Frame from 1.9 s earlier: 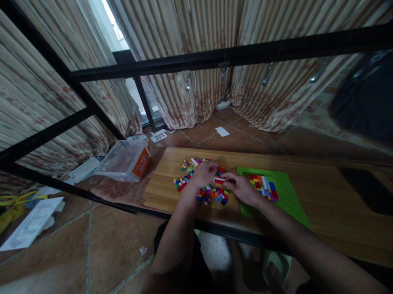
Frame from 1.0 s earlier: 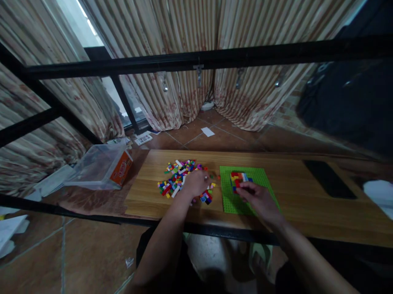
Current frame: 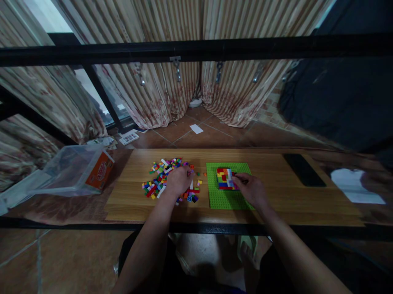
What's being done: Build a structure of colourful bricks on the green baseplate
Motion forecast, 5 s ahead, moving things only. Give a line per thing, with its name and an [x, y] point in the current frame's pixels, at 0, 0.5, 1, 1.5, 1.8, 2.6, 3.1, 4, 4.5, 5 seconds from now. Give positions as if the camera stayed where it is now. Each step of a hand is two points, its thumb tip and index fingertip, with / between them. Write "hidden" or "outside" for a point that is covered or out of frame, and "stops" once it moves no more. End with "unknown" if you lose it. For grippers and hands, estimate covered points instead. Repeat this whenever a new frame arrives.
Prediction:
white brick: hidden hidden hidden hidden [197, 173] [226, 188] [240, 175] [236, 178] stops
left hand: [193, 174]/[192, 174] [192, 174]/[189, 175] [192, 181]/[188, 176] [191, 179]/[191, 176] [196, 176]/[199, 173] [228, 192]/[227, 188] [218, 182]/[220, 181] [217, 184]/[221, 185] stops
right hand: [234, 177]/[234, 178] [233, 171]/[236, 171] [232, 171]/[235, 172] [232, 179]/[235, 173] [231, 179]/[233, 173] [229, 192]/[224, 192] [244, 177]/[244, 176] [239, 175]/[236, 177] [235, 174]/[238, 181] [235, 173]/[238, 182]

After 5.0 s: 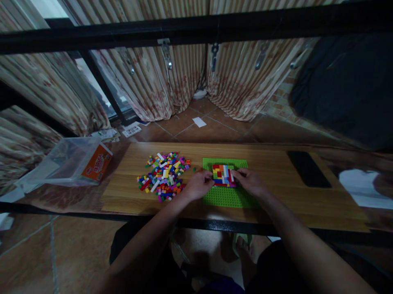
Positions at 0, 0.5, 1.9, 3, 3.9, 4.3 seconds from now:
small yellow brick: hidden hidden hidden [218, 185] [232, 173] [235, 169]
long thin white brick: hidden hidden hidden [216, 192] [212, 185] [211, 181]
left hand: [212, 182]/[215, 179] [215, 186]/[216, 181] [164, 180]/[167, 171] [221, 189]/[217, 185] [217, 178]/[214, 181] [214, 184]/[215, 177]
right hand: [231, 170]/[234, 179] [230, 178]/[233, 179] [234, 181]/[234, 174] [219, 191]/[219, 191] unknown

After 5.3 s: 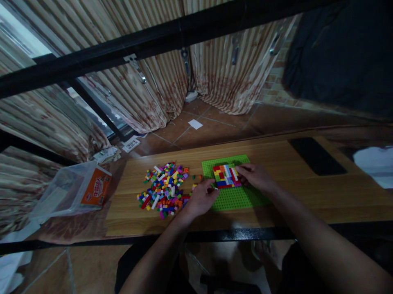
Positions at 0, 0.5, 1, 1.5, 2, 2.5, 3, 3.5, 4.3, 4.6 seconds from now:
long thin white brick: [215, 188] [215, 188] [213, 183] [213, 180] [221, 174] stops
left hand: [217, 192]/[219, 183] [217, 191]/[217, 182] [215, 187]/[218, 181] [215, 182]/[215, 180] [219, 176]/[221, 173] [218, 175]/[219, 175] [218, 175]/[218, 178] [218, 174]/[219, 179] [214, 176]/[218, 175] [214, 180]/[217, 173]
right hand: [236, 168]/[235, 173] [233, 169]/[234, 173] [234, 172]/[233, 173] [234, 172]/[233, 173] [233, 172]/[234, 173] [233, 172]/[234, 173] [228, 171]/[234, 174] [225, 171]/[235, 172] [229, 168]/[234, 174] [231, 166]/[234, 173]

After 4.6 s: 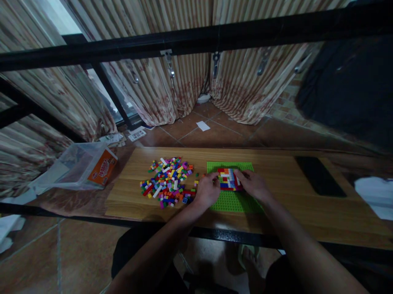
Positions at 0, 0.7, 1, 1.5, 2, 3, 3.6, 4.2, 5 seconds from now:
small white brick: hidden hidden hidden hidden [175, 186] [223, 188] [226, 187] [219, 180] [219, 180]
left hand: [217, 181]/[221, 174] [220, 184]/[221, 176] [188, 161]/[190, 157] [157, 153]/[160, 149] [156, 152]/[160, 149] [224, 190]/[224, 199] [229, 191]/[226, 198] [221, 183]/[220, 190] [221, 183]/[219, 191]
right hand: [235, 170]/[236, 178] [231, 174]/[239, 180] [232, 176]/[239, 181] [179, 192]/[183, 180] [173, 190]/[176, 183] [227, 186]/[223, 184] [229, 190]/[227, 194] [243, 182]/[240, 185] [236, 179]/[240, 185]

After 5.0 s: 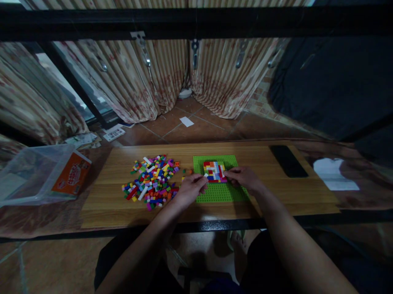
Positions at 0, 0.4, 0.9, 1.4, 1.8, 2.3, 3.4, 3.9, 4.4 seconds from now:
small white brick: [206, 175] [206, 175] [209, 178] [214, 182] [215, 181] [213, 182] [211, 171] stops
left hand: [208, 178]/[207, 186] [208, 177]/[207, 185] [210, 180]/[209, 189] [214, 184]/[214, 191] [215, 185]/[215, 186] [213, 185]/[214, 187] [205, 180]/[207, 173] [206, 182]/[207, 171] [209, 185]/[205, 171]
right hand: [222, 172]/[226, 177] [223, 169]/[226, 178] [222, 171]/[226, 178] [216, 183]/[213, 185] [215, 183]/[214, 183] [216, 186]/[215, 185] [213, 172]/[211, 172] [219, 169]/[217, 166] [217, 170]/[217, 167]

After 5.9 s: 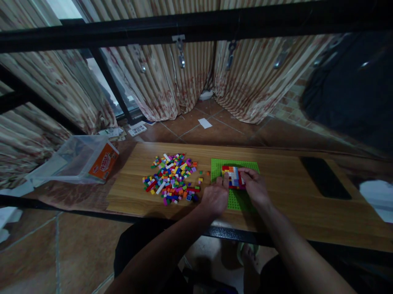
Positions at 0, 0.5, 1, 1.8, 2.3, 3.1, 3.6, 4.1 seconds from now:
long red brick: [196, 188] [196, 188] [196, 188] [189, 188] [220, 188] [232, 179] stops
left hand: [225, 190]/[227, 175] [225, 189]/[226, 172] [183, 157]/[183, 149] [187, 161]/[188, 156] [212, 184]/[217, 184] [228, 181]/[229, 178] stops
right hand: [241, 171]/[236, 171] [239, 172]/[237, 171] [215, 194]/[211, 191] [194, 190]/[192, 192] [226, 192]/[221, 187] [238, 180]/[237, 176] [241, 177]/[241, 178] [240, 177]/[241, 177]

